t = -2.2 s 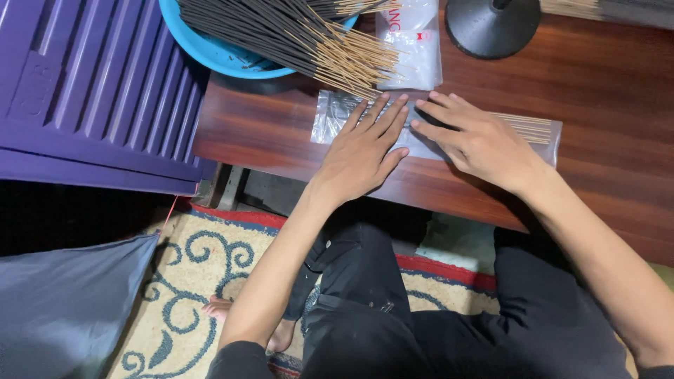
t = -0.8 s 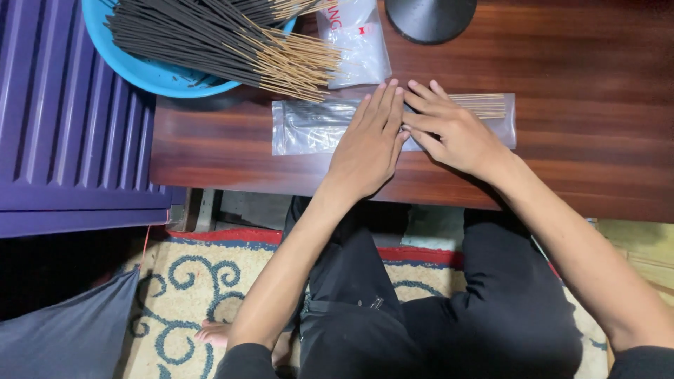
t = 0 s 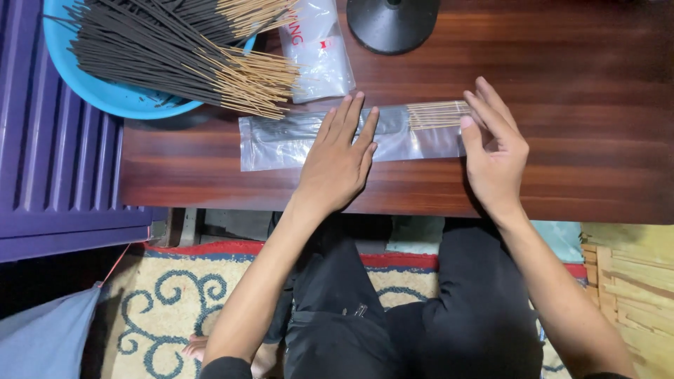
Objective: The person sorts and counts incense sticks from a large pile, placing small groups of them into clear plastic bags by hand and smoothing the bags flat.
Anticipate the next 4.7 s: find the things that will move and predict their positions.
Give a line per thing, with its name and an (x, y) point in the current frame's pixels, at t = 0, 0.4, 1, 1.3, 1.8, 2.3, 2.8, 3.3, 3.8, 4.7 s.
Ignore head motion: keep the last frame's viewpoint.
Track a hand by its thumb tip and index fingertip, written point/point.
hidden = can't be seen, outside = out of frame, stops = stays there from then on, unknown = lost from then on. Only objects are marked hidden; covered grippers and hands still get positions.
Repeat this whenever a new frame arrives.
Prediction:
left hand: (375, 144)/(377, 111) (375, 137)/(376, 108) (388, 129)/(379, 106) (387, 128)/(381, 105) (384, 130)/(381, 103) (387, 127)/(381, 101) (387, 127)/(380, 101) (401, 139)/(379, 100) (400, 138)/(381, 100) (365, 169)/(360, 142)
right hand: (466, 118)/(469, 92) (459, 119)/(461, 95) (460, 118)/(466, 90) (468, 115)/(476, 82) (468, 114)/(481, 75) (456, 124)/(467, 87) (456, 127)/(463, 94) (450, 129)/(458, 95) (428, 132)/(438, 101) (371, 136)/(349, 115)

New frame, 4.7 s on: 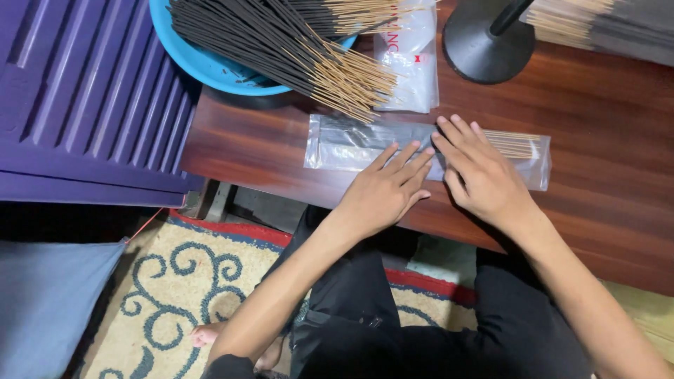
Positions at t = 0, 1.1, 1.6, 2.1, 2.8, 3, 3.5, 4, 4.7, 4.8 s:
left hand: (431, 191)/(432, 164) (382, 165)/(376, 154) (382, 167)/(359, 154) (339, 161)/(324, 146) (383, 172)/(369, 133) (384, 172)/(369, 133) (370, 164)/(367, 131) (366, 164)/(361, 125) (299, 54)/(317, 31) (297, 57)/(317, 25)
right hand: (446, 161)/(431, 136) (413, 153)/(395, 142) (402, 150)/(379, 142) (402, 151)/(380, 143) (399, 155)/(380, 142) (403, 153)/(382, 141) (400, 158)/(382, 142) (394, 169)/(381, 141) (368, 50)/(370, 46) (358, 55)/(359, 47)

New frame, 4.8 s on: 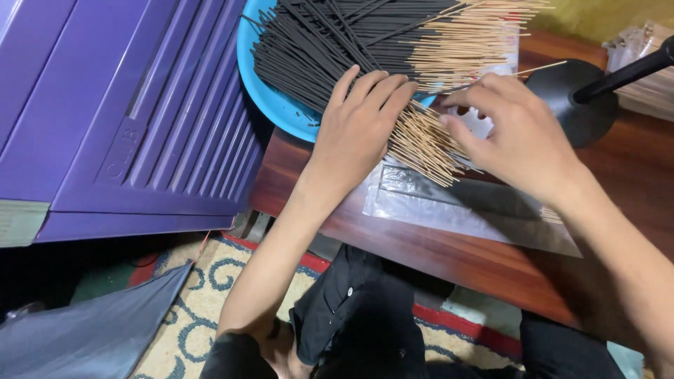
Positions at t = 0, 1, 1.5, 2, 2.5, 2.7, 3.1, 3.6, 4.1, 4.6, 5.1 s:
single black incense stick: hidden (528, 220) (558, 247) (639, 276) (646, 266) (651, 268) (664, 272) outside (662, 271) stops
left hand: (383, 112)/(411, 88) (411, 173)/(464, 170) (508, 234)/(541, 223) (588, 257)/(616, 254) (574, 247)/(606, 238) (586, 250)/(605, 246) (590, 249)/(617, 242) (583, 250)/(615, 245) (574, 246)/(614, 237) (574, 246)/(618, 236) (579, 250)/(628, 239)
right hand: (449, 119)/(448, 110) (539, 235)/(532, 219) (622, 267)/(615, 260) (619, 270)/(629, 262) (632, 260)/(635, 261) (633, 261)/(635, 261) (606, 258)/(618, 252) (612, 252)/(615, 255) (606, 253)/(612, 256) (601, 253)/(607, 256) (597, 257)/(602, 258)

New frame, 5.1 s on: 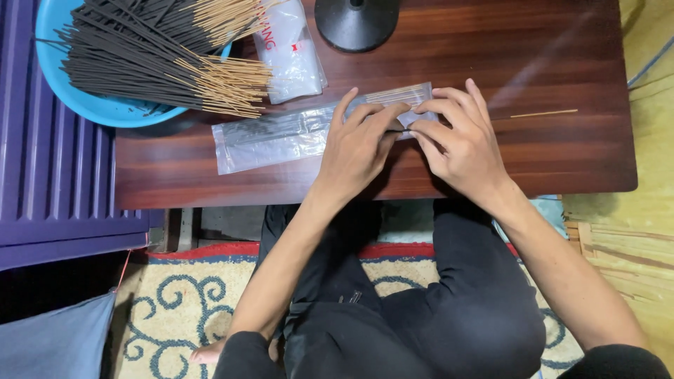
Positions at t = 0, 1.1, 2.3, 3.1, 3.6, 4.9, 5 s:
single black incense stick: (453, 124) (428, 132) (425, 125) (409, 125) (402, 123) (401, 127) (409, 125)
left hand: (397, 132)/(406, 102) (395, 124)/(404, 95) (395, 122)/(409, 98) (399, 130)/(407, 98) (407, 123)/(415, 97) (420, 131)/(427, 105) (415, 131)/(423, 102)
right hand: (411, 131)/(414, 130) (407, 130)/(412, 123) (413, 127)/(415, 125) (411, 130)/(416, 126) (420, 124)/(423, 120) (426, 130)/(431, 127) (435, 126)/(441, 124)

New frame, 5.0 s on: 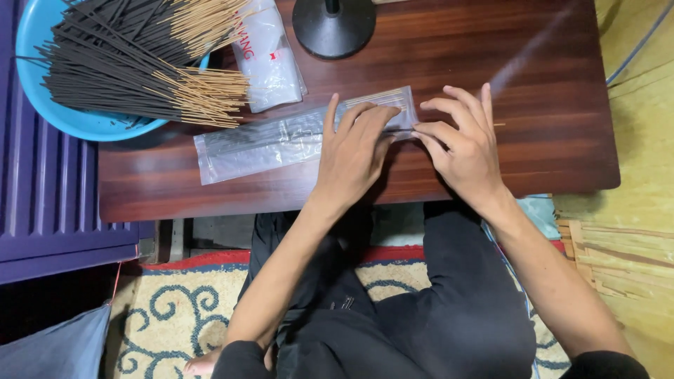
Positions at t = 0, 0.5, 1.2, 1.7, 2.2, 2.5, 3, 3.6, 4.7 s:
single black incense stick: (388, 131) (410, 125) (441, 114) (469, 116) (513, 105) (540, 102) (531, 102) (483, 100) (424, 113)
left hand: (393, 136)/(398, 107) (400, 128)/(406, 103) (394, 128)/(395, 98) (386, 117)/(394, 95) (399, 116)/(393, 84) (402, 115)/(397, 88) (405, 117)/(396, 84) (428, 155)/(424, 137) (425, 151)/(418, 135)
right hand: (414, 130)/(419, 129) (409, 127)/(414, 125) (420, 119)/(424, 113) (417, 126)/(417, 101) (456, 105)/(453, 104) (469, 99)/(464, 102) (465, 104)/(460, 106) (435, 117)/(427, 109) (436, 112)/(434, 110)

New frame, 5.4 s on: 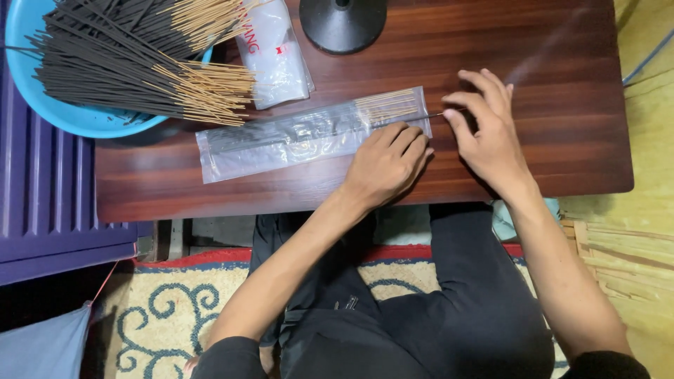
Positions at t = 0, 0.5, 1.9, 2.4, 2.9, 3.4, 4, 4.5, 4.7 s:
clear plastic bag of incense sticks: (314, 135) (311, 136) (309, 136) (304, 136) (301, 137) stops
left hand: (432, 148)/(424, 138) (421, 145)/(418, 140) (332, 154)/(338, 147) (302, 156)/(303, 152) (267, 157)/(259, 151) (248, 167)/(221, 160) (239, 173)/(220, 160) (254, 170)/(231, 143) (249, 162)/(226, 139)
right hand: (449, 113)/(445, 104) (444, 110)/(437, 85) (410, 110)/(410, 86) (306, 144)/(288, 120) (281, 163)/(262, 127) (283, 164)/(262, 126) (250, 171)/(228, 142) stops

